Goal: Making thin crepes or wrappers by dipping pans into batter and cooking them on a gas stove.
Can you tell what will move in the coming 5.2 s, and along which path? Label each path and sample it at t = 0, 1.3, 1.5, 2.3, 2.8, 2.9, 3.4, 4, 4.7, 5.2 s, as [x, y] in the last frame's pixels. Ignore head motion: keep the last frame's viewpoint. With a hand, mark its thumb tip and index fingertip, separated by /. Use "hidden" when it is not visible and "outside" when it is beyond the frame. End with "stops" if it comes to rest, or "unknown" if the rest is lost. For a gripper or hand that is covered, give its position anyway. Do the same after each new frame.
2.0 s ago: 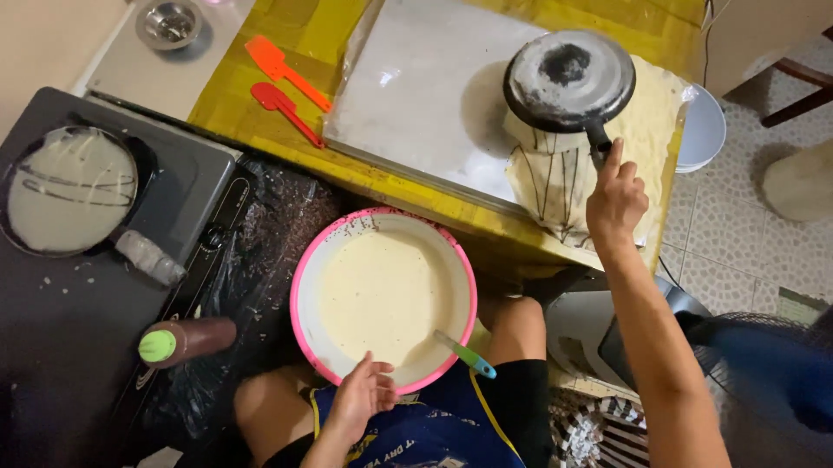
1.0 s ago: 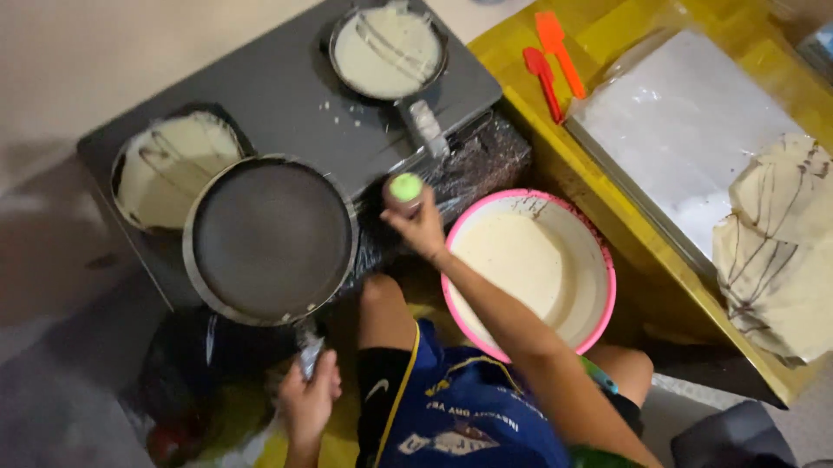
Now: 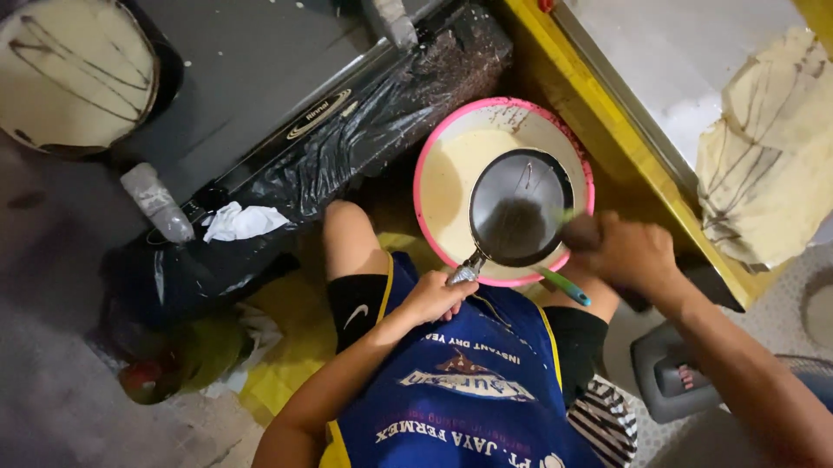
black frying pan with wrapped handle: [521, 208] [467, 180] [497, 180] [499, 149] [501, 156] [511, 148] [534, 203] [567, 204] [535, 200] [524, 190]
chocolate squeeze bottle with green cap: [601, 252] [338, 122] stops
ladle with green handle: [557, 279] [566, 238] [567, 233] [563, 188] [577, 190] [580, 204] [569, 208] [604, 199] [531, 265] [551, 277]
left hand: [478, 285]/[461, 302] [419, 260]/[395, 275] [429, 250]/[399, 257] [446, 211]/[435, 233] [457, 247]/[459, 269] [471, 248]/[469, 267] [483, 236]/[463, 253] [475, 264]/[461, 280] [436, 248]/[425, 244] [439, 245]/[417, 242]
right hand: [560, 266]/[597, 234] [560, 272]/[560, 277] [607, 264]/[606, 258] [614, 251]/[618, 220] [637, 258]/[637, 227] [643, 260]/[637, 239] [600, 259]/[611, 236] [626, 262]/[645, 239] [547, 288]/[546, 286] [697, 386]/[664, 318]

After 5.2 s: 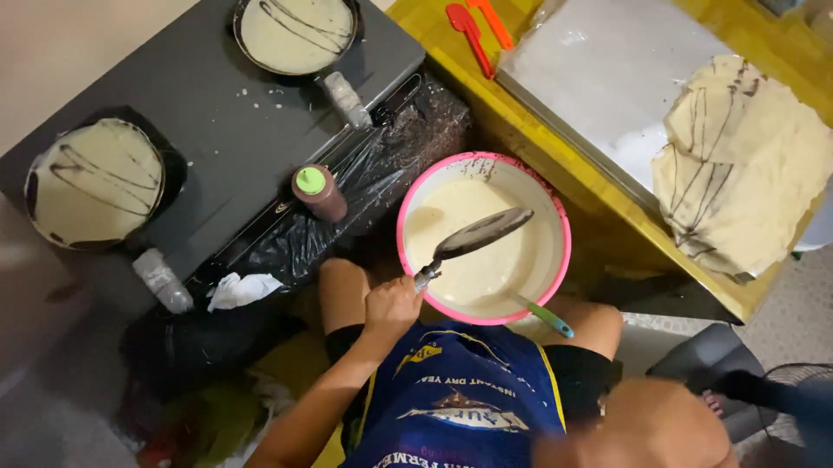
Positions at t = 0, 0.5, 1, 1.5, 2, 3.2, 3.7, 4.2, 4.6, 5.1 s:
black frying pan with wrapped handle: [483, 233] [490, 241] [475, 236] [376, 145] [118, 175] stops
black frying pan with wrapped handle: [96, 183] [96, 183] [96, 183] [51, 138] [376, 136] [731, 88] [539, 58] outside [762, 25] outside
thin crepe with chocolate stripes: [96, 182] [96, 182] [96, 182] [47, 140] [369, 135] hidden [728, 108] [717, 102] [698, 120] [744, 123]
thin crepe with chocolate stripes: hidden hidden [475, 236] [376, 145] [116, 173] stops
left hand: [426, 291]/[405, 290] [432, 294]/[413, 296] [447, 312]/[440, 319] [338, 268]/[342, 274] [167, 243]/[198, 254] [443, 322]/[417, 344] [542, 226]/[519, 198] [627, 98]/[610, 113] [676, 110]/[674, 77] [730, 97]/[736, 76]

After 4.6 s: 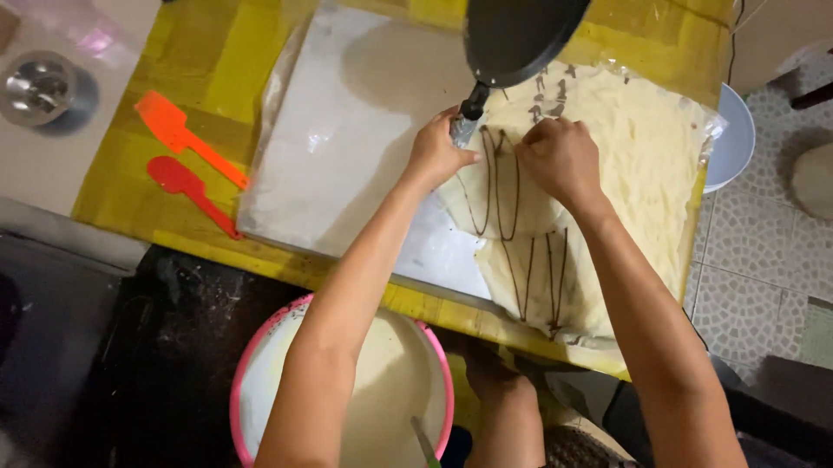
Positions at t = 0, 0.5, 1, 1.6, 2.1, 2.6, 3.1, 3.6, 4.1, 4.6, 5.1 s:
black frying pan with wrapped handle: [523, 23] [641, 13] [539, 37] outside outside outside outside outside outside hidden hidden
chocolate squeeze bottle with green cap: outside outside outside outside outside outside outside [147, 375] [123, 395] stops
thin crepe with chocolate stripes: [501, 182] [535, 207] [535, 164] [535, 164] [535, 164] [535, 164] [535, 164] [535, 164] [535, 164] [529, 176] [532, 170]
left hand: [481, 162]/[462, 118] [511, 164]/[508, 128] [482, 193]/[466, 160] outside outside outside outside outside outside [505, 146]/[507, 129] [516, 131]/[513, 109]
right hand: [526, 151]/[530, 143] [597, 171]/[602, 146] [540, 240]/[561, 202] outside/[176, 435] outside/[159, 432] outside outside/[330, 421] [155, 379]/[166, 323] [470, 273]/[467, 262] [570, 137]/[575, 123] [560, 128]/[564, 116]

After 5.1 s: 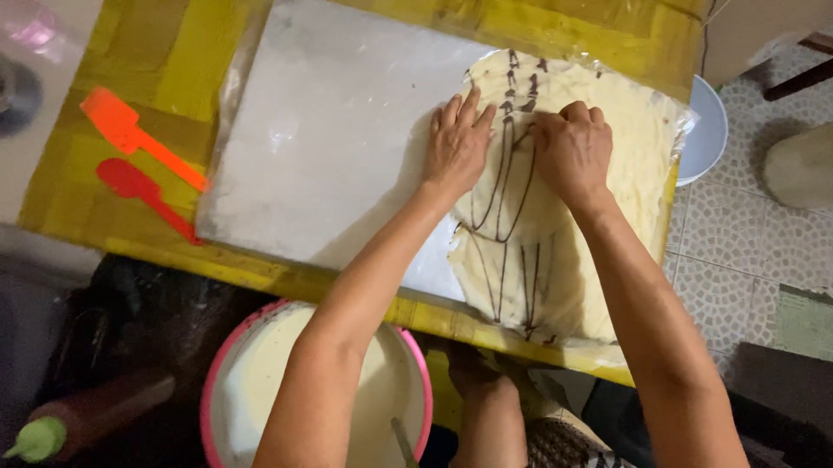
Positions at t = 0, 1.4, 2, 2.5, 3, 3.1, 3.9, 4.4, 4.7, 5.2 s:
black frying pan with wrapped handle: hidden outside outside outside [237, 458] [245, 465] outside outside outside outside
ladle with green handle: [404, 442] [417, 432] outside outside outside outside outside outside outside outside
thin crepe with chocolate stripes: [510, 175] [474, 246] stops
left hand: [493, 136]/[491, 114] outside outside outside outside outside outside outside outside outside
right hand: [538, 132]/[542, 120] [470, 427]/[466, 421] outside outside outside outside outside outside outside outside

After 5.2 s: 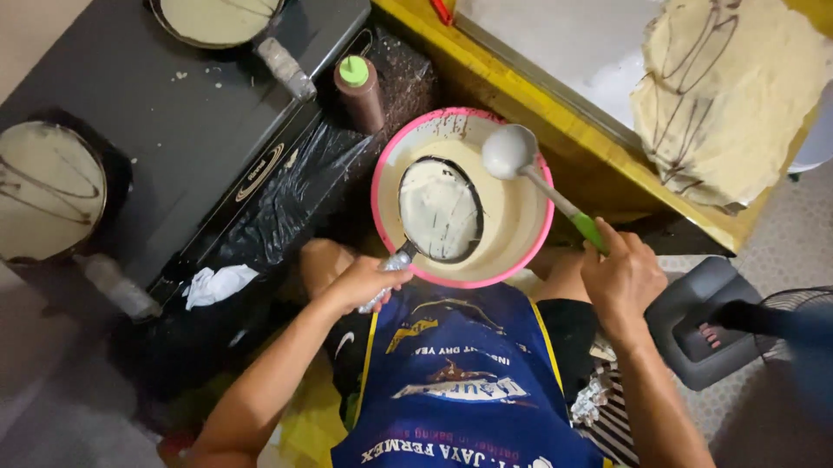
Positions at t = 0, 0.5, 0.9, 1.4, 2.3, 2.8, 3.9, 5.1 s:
black frying pan with wrapped handle: [39, 191] [39, 191] [39, 191] [39, 191] [39, 191] [39, 191] [39, 191] [635, 141]
black frying pan with wrapped handle: [440, 209] [469, 192] [468, 178] [433, 175] [480, 202] [519, 227] [149, 221] [68, 185]
ladle with green handle: [553, 195] [545, 179] [582, 173] [516, 266] [524, 264] stops
thin crepe with chocolate stripes: [39, 191] [39, 191] [39, 191] [39, 191] [39, 191] [39, 191] [39, 191] [632, 142]
left hand: [413, 273]/[396, 288] [412, 273]/[394, 284] [410, 280]/[402, 288] [406, 296]/[392, 308] [427, 312]/[414, 312] [440, 326]/[431, 323] [267, 351]/[281, 360] [115, 289]/[119, 290]
right hand: [592, 244]/[602, 220] [591, 243]/[587, 227] [604, 247]/[624, 229] [532, 285]/[528, 281] [611, 189]/[616, 192] [588, 222]/[590, 222] [324, 248]/[328, 236] [638, 256]/[636, 264]

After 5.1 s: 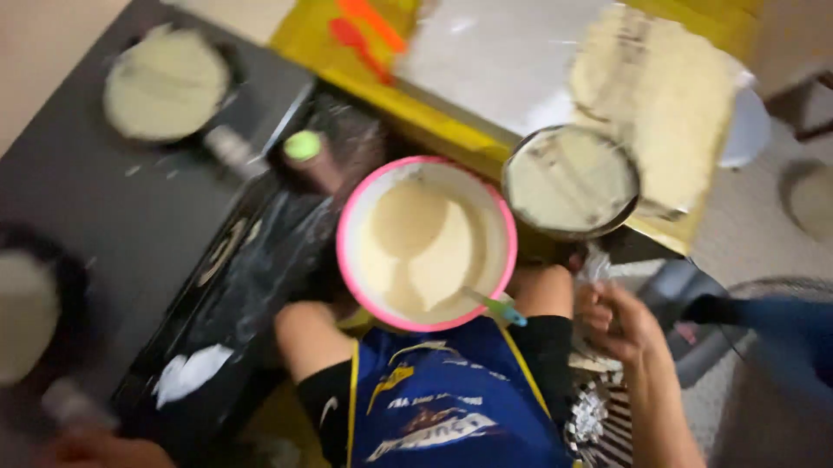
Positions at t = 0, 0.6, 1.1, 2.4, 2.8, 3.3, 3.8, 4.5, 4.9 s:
black frying pan with wrapped handle: [570, 181] [637, 63] [329, 148] [427, 263] [425, 257] [89, 317] [320, 260] [394, 235] [401, 224]
black frying pan with wrapped handle: [16, 312] outside outside stops
chocolate squeeze bottle with green cap: [312, 162] [312, 162] hidden [476, 244] [508, 299] [301, 225] [252, 234] stops
ladle with green handle: [487, 303] [487, 303] [487, 303] [487, 303] hidden hidden hidden [514, 251] [459, 242]
thin crepe with chocolate stripes: [569, 181] [595, 112] [614, 84] stops
left hand: [75, 407]/[80, 406] [325, 322]/[305, 321] [423, 291]/[394, 258] [419, 346]/[414, 364] [420, 341]/[415, 359] [257, 391]/[261, 393] [344, 377]/[332, 388] [364, 307]/[340, 318] [378, 284]/[379, 305]
right hand: [596, 284]/[596, 292] [656, 169]/[674, 132] [423, 244]/[416, 265] [476, 283]/[477, 235] [485, 309]/[504, 265] [292, 256]/[300, 208] [436, 283]/[444, 270] [578, 270]/[571, 254] [543, 279]/[519, 246]

